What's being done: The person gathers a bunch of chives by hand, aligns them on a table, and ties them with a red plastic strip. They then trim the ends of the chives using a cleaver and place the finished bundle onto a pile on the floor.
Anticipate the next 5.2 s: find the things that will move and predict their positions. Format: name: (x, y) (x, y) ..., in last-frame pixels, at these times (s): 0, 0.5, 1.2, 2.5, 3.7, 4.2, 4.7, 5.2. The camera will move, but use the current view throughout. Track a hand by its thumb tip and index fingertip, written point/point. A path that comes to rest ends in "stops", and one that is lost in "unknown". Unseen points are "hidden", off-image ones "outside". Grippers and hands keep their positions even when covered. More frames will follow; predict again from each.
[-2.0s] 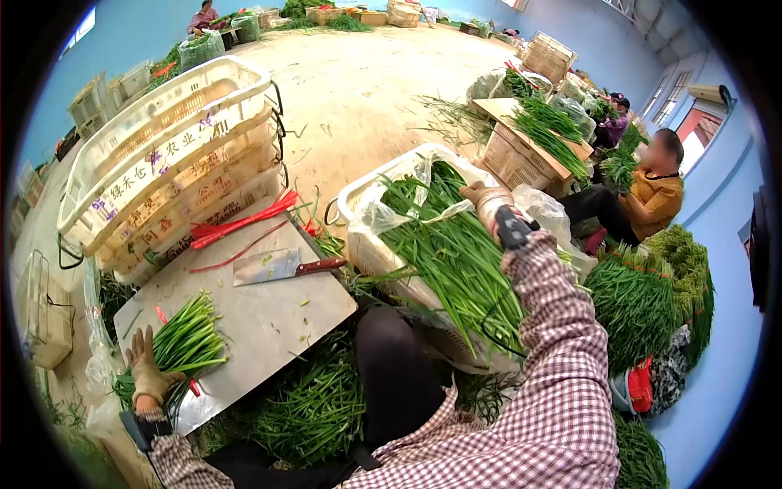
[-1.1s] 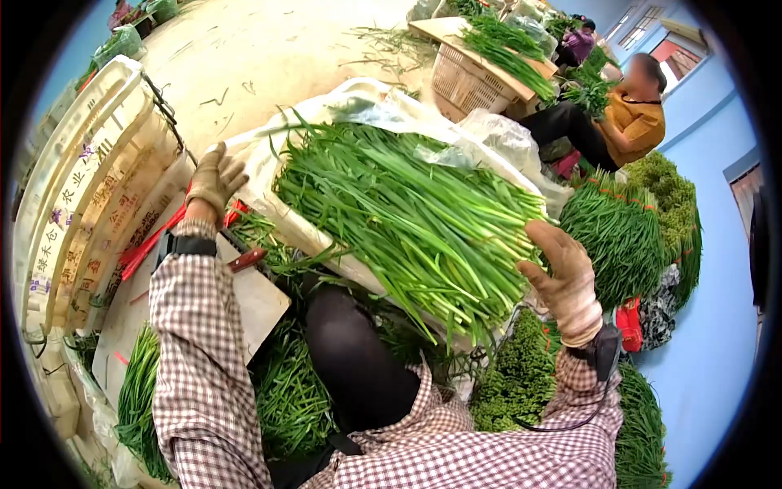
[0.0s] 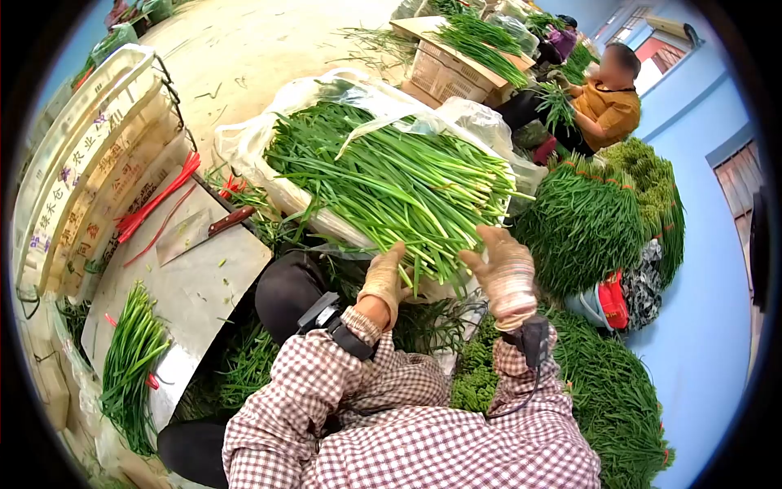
bunch of green chives: hidden (387, 221) (375, 228) (337, 230) (192, 293) (204, 317) (106, 239) (133, 229)
left hand: (402, 241)/(398, 249) (412, 241)/(409, 247) (405, 252)/(408, 253) (356, 276)/(365, 277) (229, 346)/(241, 337) (268, 389)/(280, 370) (151, 306)/(102, 263) (147, 283)/(108, 242)
right hand: (462, 251)/(480, 226) (411, 301)/(417, 273) (403, 306)/(402, 284) (437, 263)/(439, 216) (231, 311)/(231, 320) (224, 314)/(186, 337) (161, 335)/(139, 304) (188, 264)/(179, 256)

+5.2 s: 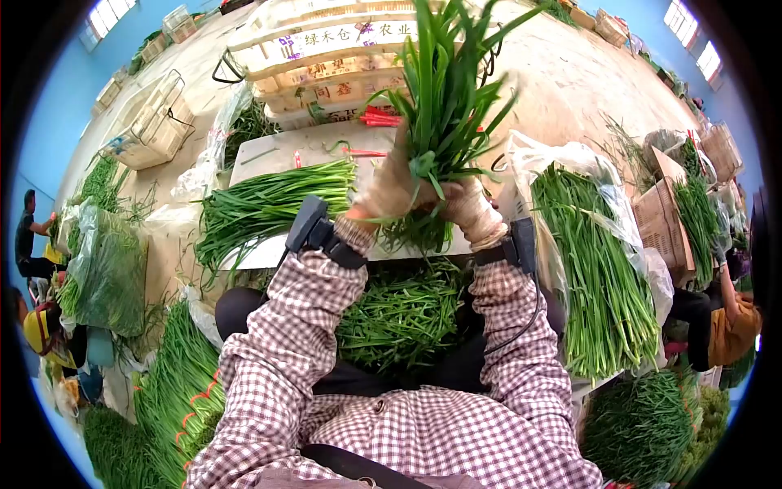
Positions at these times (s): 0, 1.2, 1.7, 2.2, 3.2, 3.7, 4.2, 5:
bunch of green chives: (437, 134) (331, 101) (297, 97) (253, 201) (210, 306) (182, 299) (180, 281) (236, 194)
left hand: (453, 188)/(436, 125) (296, 44)/(291, 67) (232, 32)/(239, 39) (141, 125)/(156, 117) (126, 312)/(123, 291) (73, 299)/(69, 267) (75, 260)/(76, 229) (182, 140)/(206, 126)
right hand: (433, 197)/(432, 184) (381, 223)/(381, 213) (415, 269)/(442, 228) (436, 280)/(437, 281) (430, 337)/(425, 329) (342, 320)/(310, 295) (418, 308)/(412, 246) (393, 275)/(399, 210)

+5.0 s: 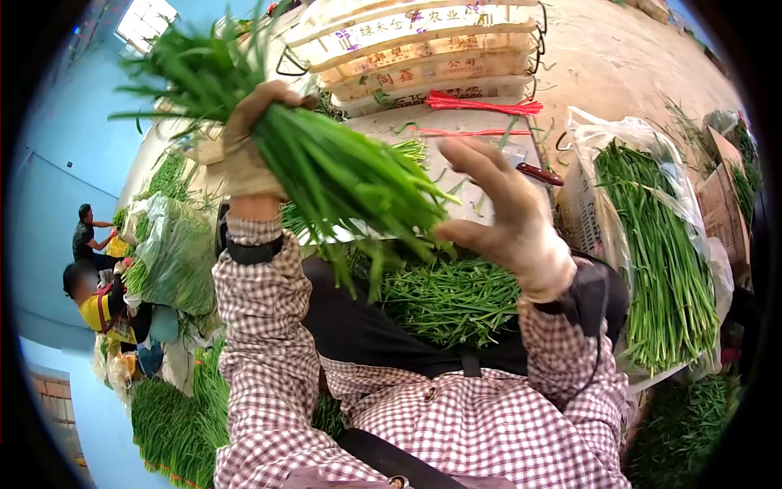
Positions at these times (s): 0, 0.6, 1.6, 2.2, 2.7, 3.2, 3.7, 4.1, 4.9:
bunch of green chives: (305, 147) (385, 135) (340, 163) (290, 192) (287, 249) (281, 304) (259, 278) (341, 171) (385, 154)
left hand: (257, 103)/(277, 93) (392, 98)/(389, 96) (275, 116)/(286, 118) (212, 164)/(226, 159) (209, 235)/(217, 230) (201, 281)/(202, 271) (214, 288)/(211, 267) (299, 141)/(310, 125) (386, 120)/(413, 117)
right hand: (450, 222)/(451, 156) (526, 247)/(529, 235) (488, 298)/(488, 268) (469, 277)/(467, 264) (477, 288)/(475, 281) (412, 300)/(408, 291) (359, 248)/(346, 207) (446, 200)/(433, 188) (506, 290)/(508, 277)

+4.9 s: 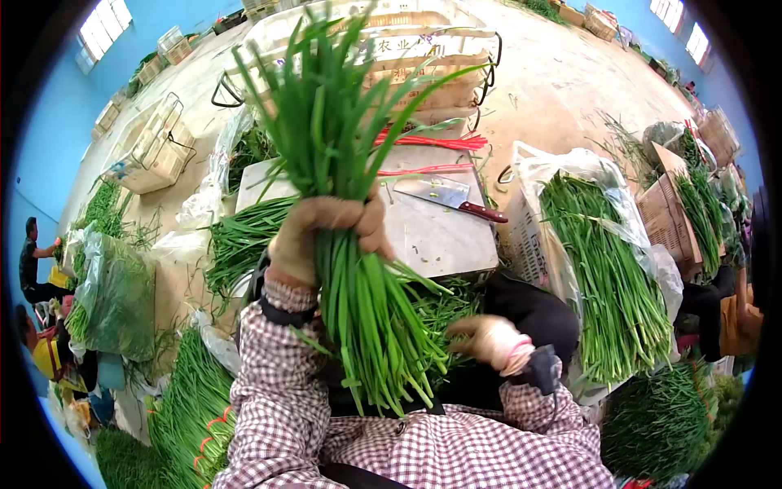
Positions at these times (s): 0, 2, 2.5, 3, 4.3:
bunch of green chives: (342, 238) (482, 148) (326, 126) (256, 235) (285, 217)
left hand: (344, 200)/(372, 190) (455, 230)/(435, 167) (369, 188)/(349, 153) (280, 210)/(310, 201) (307, 244)/(302, 195)
right hand: (460, 339)/(460, 324) (430, 231)/(430, 206) (343, 201)/(346, 173) (293, 227)/(291, 202) (308, 233)/(297, 204)

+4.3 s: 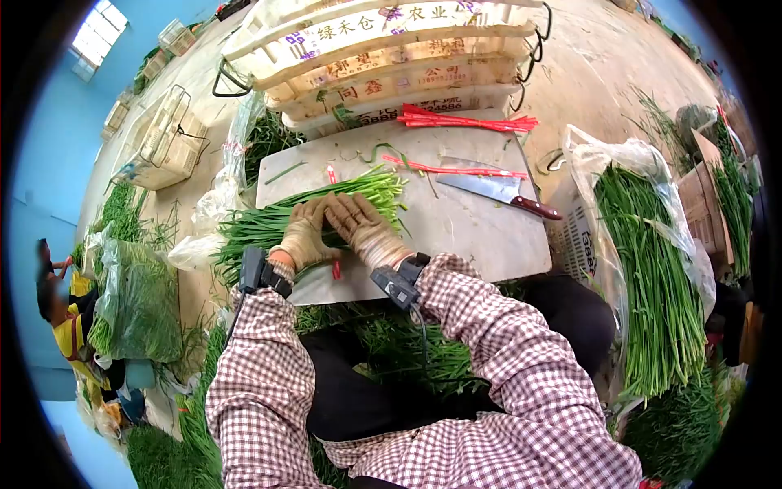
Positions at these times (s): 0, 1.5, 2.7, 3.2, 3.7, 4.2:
bunch of green chives: (312, 222) (323, 254) (305, 270) (309, 269) (303, 260) (307, 262)
red plastic strip: (336, 267) (372, 296) (374, 217) (371, 225) (392, 252) (389, 229)
left hand: (339, 250)/(330, 194) (378, 266)/(374, 224) (377, 277)/(372, 237) (383, 273)/(370, 235) (384, 257)/(389, 222) (383, 267)/(380, 235)
right hand: (340, 241)/(325, 208) (376, 326)/(380, 297) (361, 205)/(377, 209) (366, 225)/(373, 213) (364, 240)/(370, 231) (423, 282)/(402, 218)

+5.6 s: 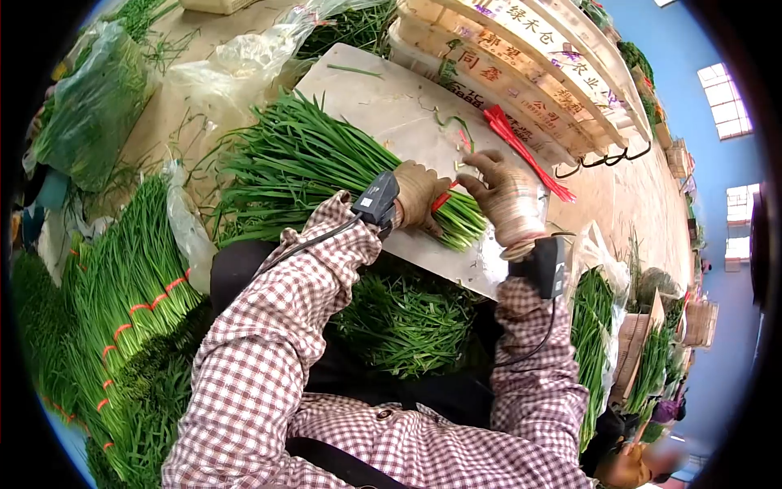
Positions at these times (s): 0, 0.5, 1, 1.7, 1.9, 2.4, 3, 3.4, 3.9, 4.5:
bunch of green chives: (342, 174) (331, 175) (331, 172) (424, 163) (485, 96) (586, 211) (311, 42) (366, 161) (384, 159) (383, 162)
red plastic strip: (441, 199) (444, 201) (449, 193) (493, 163) (508, 153) (566, 114) (387, 56) (421, 196) hidden hidden
cleaver with red-brown handle: (516, 226) (516, 226) (516, 226) (516, 226) (516, 226) (516, 226) (516, 226) (516, 226) (508, 203) (521, 225)
left hand: (436, 234)/(440, 189) (429, 231)/(431, 197) (430, 232)/(439, 197) (437, 175)/(389, 134) (503, 232)/(468, 170) (481, 431)/(502, 401) (494, 136)/outside (419, 219)/(436, 173) (452, 222)/(455, 164) (435, 207)/(460, 146)
right hand: (459, 185)/(458, 166) (449, 204)/(455, 200) (438, 207)/(441, 193) (419, 190)/(430, 187) (420, 162)/(434, 156) (592, 103)/(600, 107) (429, 112)/(402, 101) (446, 238)/(444, 239) (517, 183)/(527, 172) (532, 272)/(540, 259)

